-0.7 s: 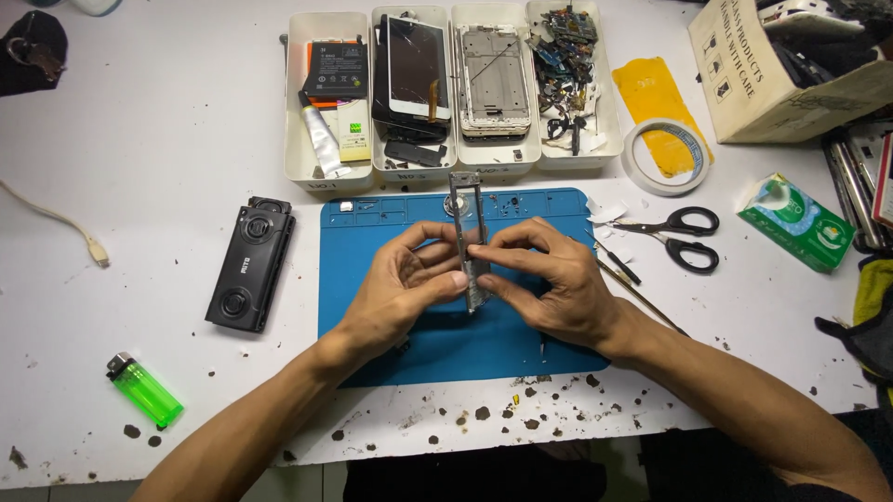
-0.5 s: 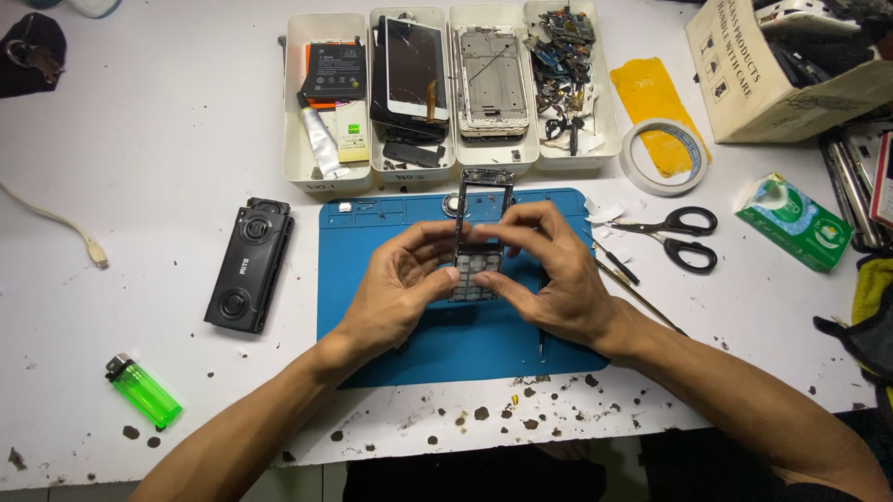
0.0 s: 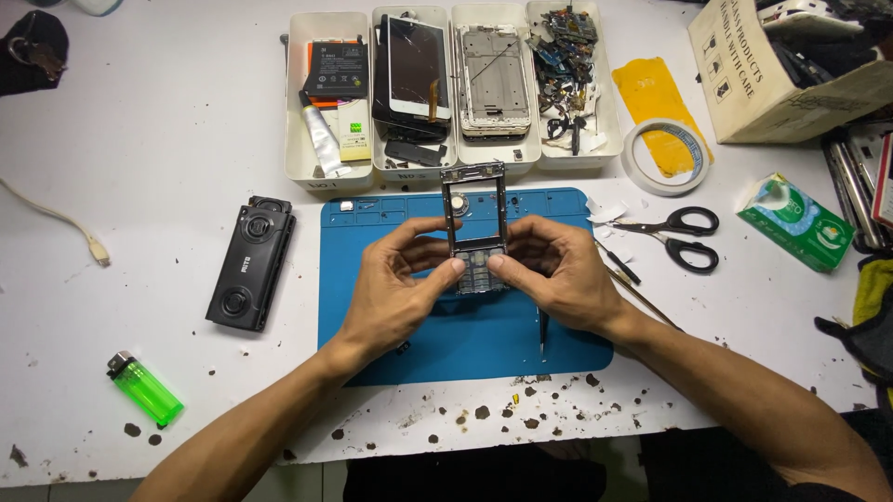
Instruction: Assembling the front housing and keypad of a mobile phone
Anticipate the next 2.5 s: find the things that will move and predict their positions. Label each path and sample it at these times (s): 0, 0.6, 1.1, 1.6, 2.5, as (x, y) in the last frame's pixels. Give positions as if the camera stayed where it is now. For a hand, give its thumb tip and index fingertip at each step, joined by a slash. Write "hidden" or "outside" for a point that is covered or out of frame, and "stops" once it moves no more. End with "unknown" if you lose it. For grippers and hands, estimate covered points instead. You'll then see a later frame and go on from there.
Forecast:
phone front housing with keypad: (477, 234) (482, 244) (483, 230) (478, 208) (472, 207)
left hand: (461, 266)/(462, 218) (464, 270)/(462, 238) (467, 262)/(462, 226) (466, 266)/(464, 230) (466, 273)/(462, 248)
right hand: (492, 264)/(489, 246) (497, 268)/(492, 257) (498, 255)/(493, 241) (485, 281)/(482, 246) (497, 280)/(486, 252)

